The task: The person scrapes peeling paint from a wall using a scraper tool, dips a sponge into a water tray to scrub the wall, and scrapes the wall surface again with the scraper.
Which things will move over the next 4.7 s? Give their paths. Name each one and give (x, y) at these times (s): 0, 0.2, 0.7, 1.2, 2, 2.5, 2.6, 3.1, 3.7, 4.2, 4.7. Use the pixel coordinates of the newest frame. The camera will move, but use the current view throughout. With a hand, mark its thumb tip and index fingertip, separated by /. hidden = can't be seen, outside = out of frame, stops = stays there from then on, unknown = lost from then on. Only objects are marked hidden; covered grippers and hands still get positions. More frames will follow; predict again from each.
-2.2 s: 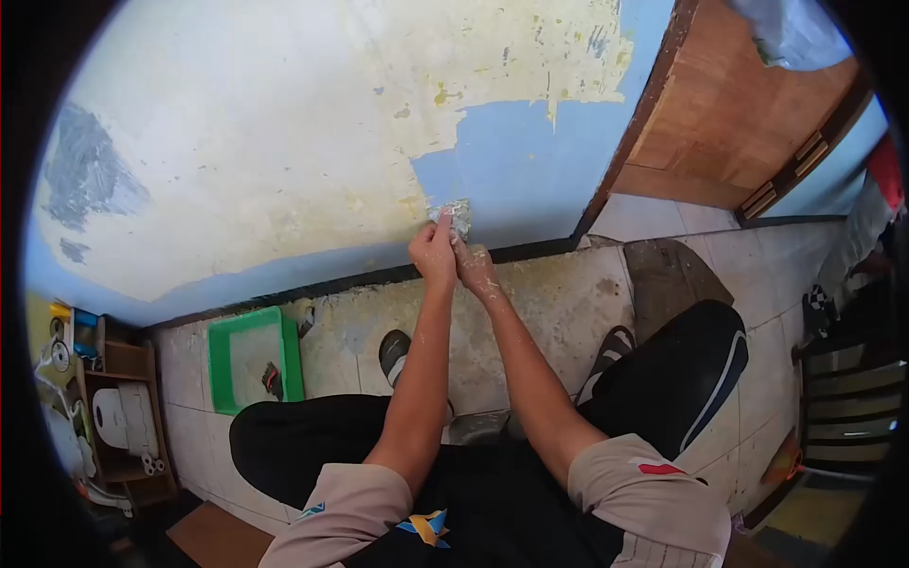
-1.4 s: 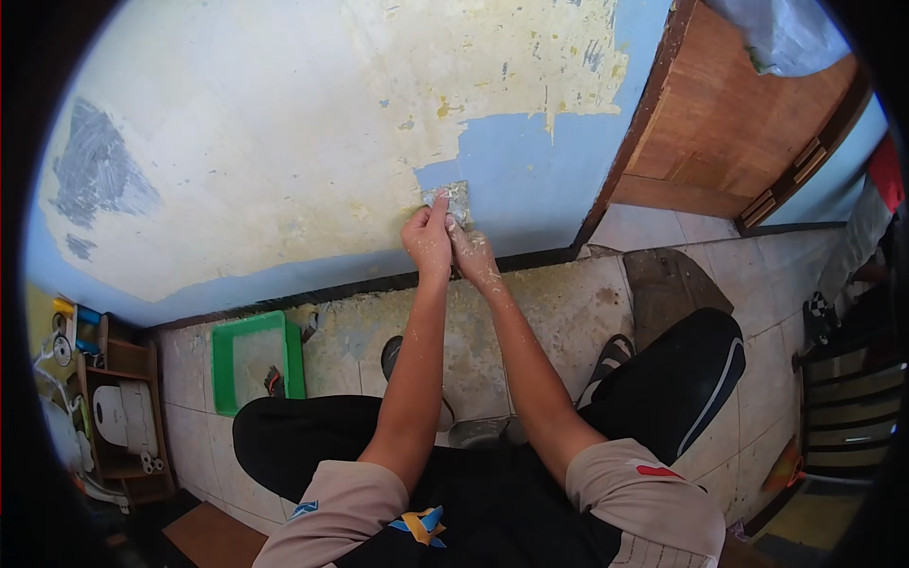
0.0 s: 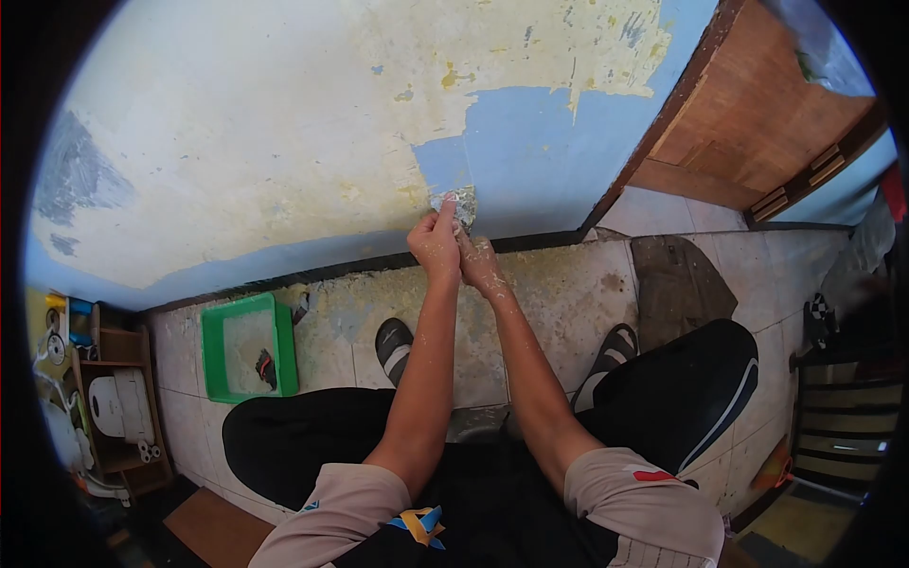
metal paint scraper: (459, 214) (450, 174) (464, 213) (464, 215) (457, 213) (460, 214) (459, 215) (460, 212) (456, 211) (454, 207) (451, 199)
left hand: (448, 198)/(454, 223) (440, 165)/(449, 187) (453, 201)/(460, 222) (452, 203)/(462, 227) (446, 200)/(452, 221) (449, 203)/(455, 223) (448, 203)/(454, 223) (451, 198)/(458, 214) (447, 194)/(453, 222) (445, 189)/(451, 215) (441, 187)/(448, 213)
right hand: (452, 220)/(451, 248) (450, 191)/(455, 219) (467, 230)/(462, 252) (468, 231)/(464, 242) (461, 225)/(460, 256) (463, 229)/(461, 259) (463, 230)/(460, 256) (464, 228)/(464, 244) (458, 224)/(451, 241) (452, 219)/(445, 231) (453, 210)/(451, 241)

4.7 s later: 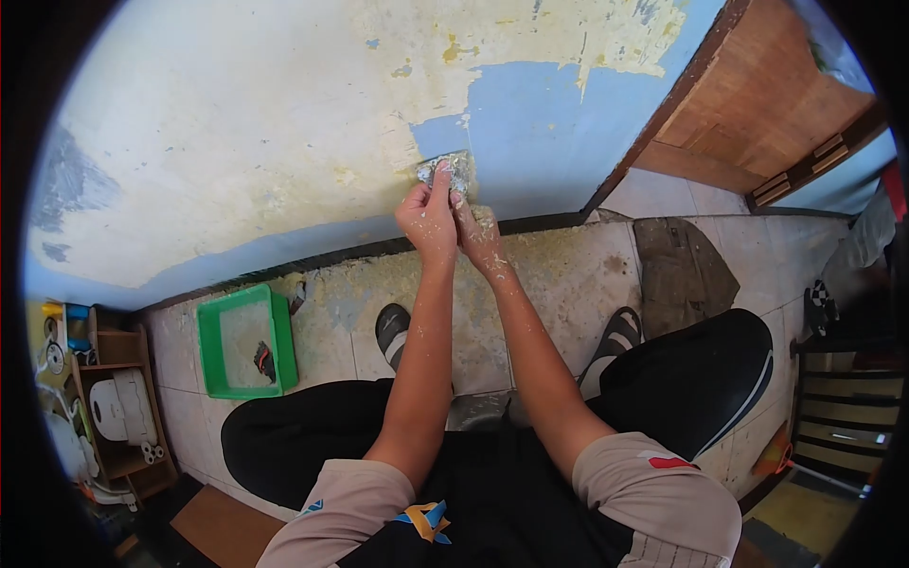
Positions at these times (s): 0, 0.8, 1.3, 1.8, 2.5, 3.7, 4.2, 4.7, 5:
metal paint scraper: (452, 180) (456, 183) (456, 183) (447, 155) (447, 151) (437, 144) (430, 145) (456, 210) (455, 208)
left hand: (441, 168)/(449, 195) (444, 165)/(452, 196) (445, 165)/(450, 200) (432, 137)/(437, 178) (432, 134)/(438, 176) (431, 125)/(430, 162) (437, 136)/(427, 169) (452, 198)/(448, 226) (450, 193)/(449, 220)
right hand: (454, 193)/(452, 224) (457, 192)/(457, 228) (459, 193)/(458, 222) (449, 170)/(451, 214) (451, 164)/(450, 210) (432, 171)/(408, 198) (436, 171)/(405, 190) (459, 219)/(459, 248) (457, 214)/(457, 243)

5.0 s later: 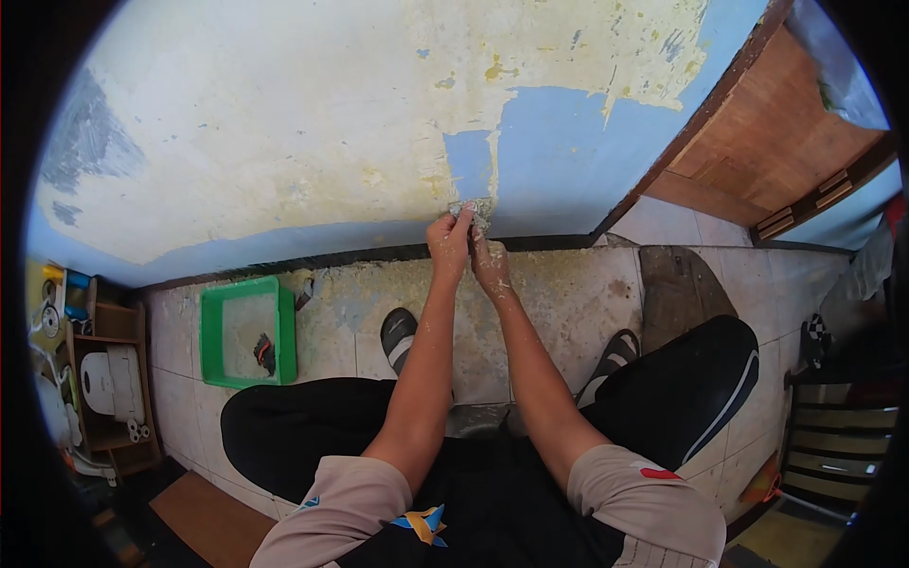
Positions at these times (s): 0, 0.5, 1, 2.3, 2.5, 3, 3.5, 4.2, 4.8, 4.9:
metal paint scraper: (473, 220) (471, 222) (475, 221) (474, 210) (473, 209) (470, 170) (473, 211) (471, 196) (472, 204) (472, 206)
left hand: (470, 205)/(467, 231) (468, 207)/(474, 230) (470, 206)/(478, 226) (466, 198)/(473, 220) (467, 199)/(475, 210) (458, 154)/(470, 173) (470, 203)/(476, 215) (465, 178)/(474, 193) (464, 189)/(473, 204) (463, 189)/(472, 206)
right hand: (474, 226)/(471, 255) (477, 230)/(469, 257) (478, 232)/(477, 257) (476, 218)/(468, 247) (473, 219)/(468, 252) (470, 182)/(467, 218) (477, 222)/(468, 246) (476, 206)/(474, 221) (472, 213)/(469, 242) (469, 213)/(467, 244)

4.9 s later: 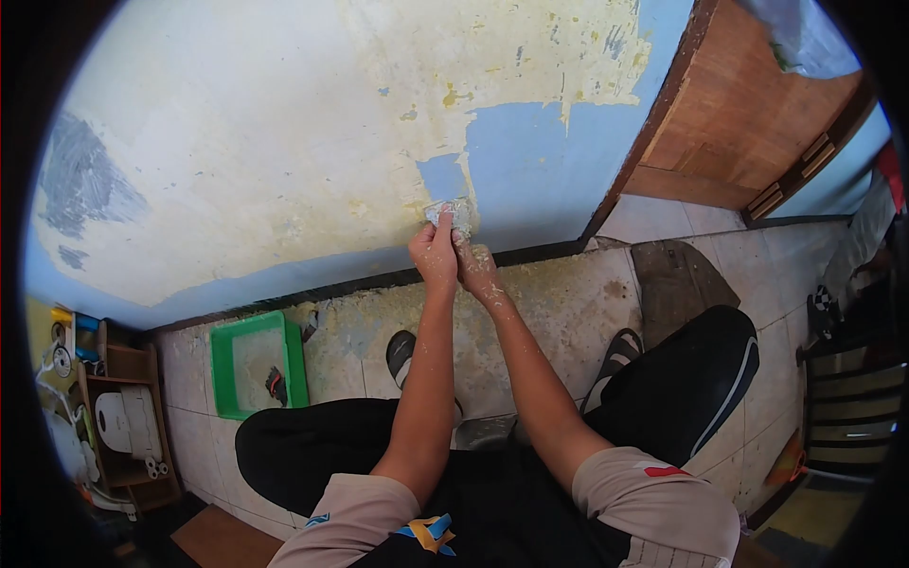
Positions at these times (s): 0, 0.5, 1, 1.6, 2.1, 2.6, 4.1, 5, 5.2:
metal paint scraper: (454, 226) (456, 228) (457, 227) (458, 225) (452, 192) (462, 224) (458, 216) (453, 216) (449, 199)
left hand: (444, 211)/(454, 226) (448, 214)/(459, 229) (448, 211)/(459, 223) (448, 211)/(458, 223) (440, 186)/(447, 212) (454, 215)/(463, 237) (447, 199)/(457, 209) (444, 201)/(454, 213) (437, 188)/(449, 197)
right hand: (453, 233)/(455, 263) (457, 236)/(458, 267) (459, 236)/(458, 255) (460, 232)/(460, 264) (454, 201)/(453, 232) (466, 234)/(466, 260) (461, 224)/(466, 257) (453, 226)/(455, 262) (455, 204)/(456, 243)

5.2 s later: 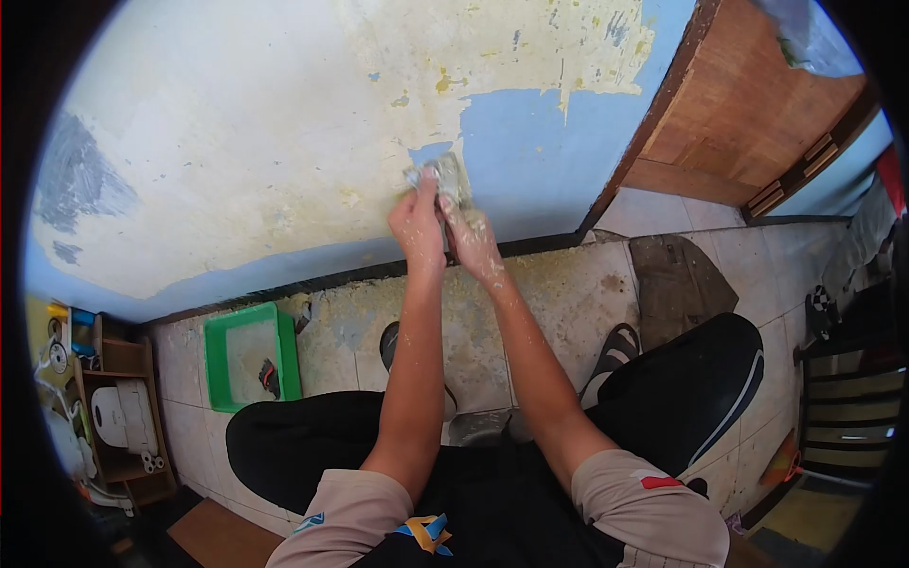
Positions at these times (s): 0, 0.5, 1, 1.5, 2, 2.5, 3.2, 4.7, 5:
metal paint scraper: (443, 189) (448, 202) (447, 203) (447, 212) (453, 246) (452, 247) (391, 283) (431, 288) (437, 286)
left hand: (431, 177)/(443, 186) (439, 192)/(448, 203) (438, 186)/(446, 210) (440, 196)/(445, 225) (448, 238)/(452, 261) (448, 235)/(446, 262) (250, 304)/(240, 302) (286, 387)/(281, 389) (247, 366)/(258, 372)
right hand: (449, 194)/(449, 234) (449, 213)/(444, 238) (445, 211)/(434, 232) (447, 221)/(436, 253) (453, 258)/(455, 288) (442, 268)/(443, 279) (395, 294)/(410, 316) (430, 295)/(442, 318) (438, 293)/(448, 318)

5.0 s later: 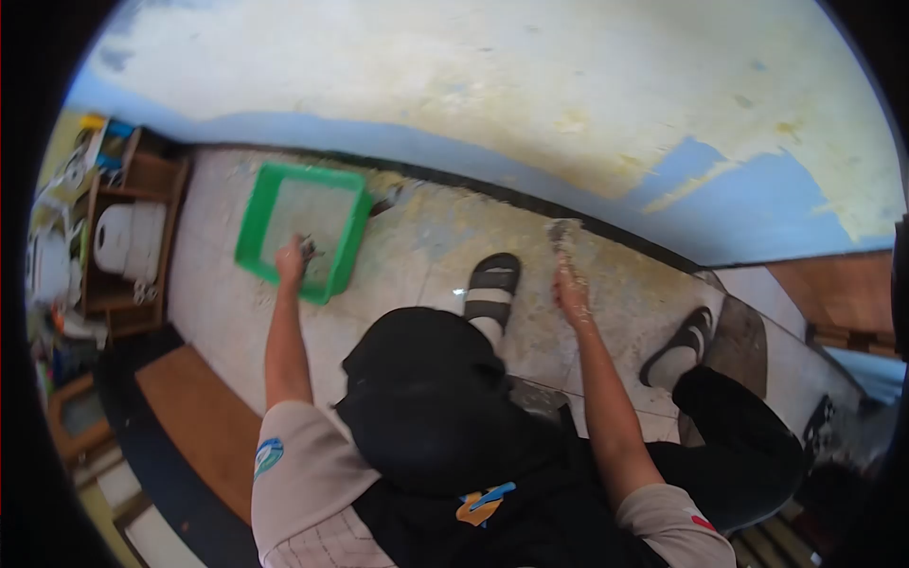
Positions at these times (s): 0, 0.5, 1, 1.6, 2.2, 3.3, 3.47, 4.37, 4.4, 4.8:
metal paint scraper: (564, 246) (563, 252) (576, 248) (591, 267) (565, 266) (536, 282) (543, 280) (547, 278) (549, 279) (549, 270)
dark grey and red sponge: (305, 250) (357, 193) (709, 161) (689, 187) (675, 211) (815, 233) (846, 219) hidden hidden hidden
left hand: (298, 233)/(307, 242) (339, 166)/(361, 171) (696, 181)/(721, 185) (667, 195)/(689, 202) (658, 230)/(667, 229) (799, 232)/(807, 240) (831, 234)/(838, 242) (753, 268)/(758, 270) (737, 271)/(741, 272) (715, 270)/(720, 270)
right hand: (562, 254)/(557, 282) (569, 259)/(563, 285) (576, 261)/(566, 287) (589, 272)/(578, 295) (566, 279)/(557, 294) (540, 295)/(536, 308) (547, 294)/(540, 308) (552, 294)/(544, 309) (554, 293)/(546, 309) (553, 284)/(542, 299)

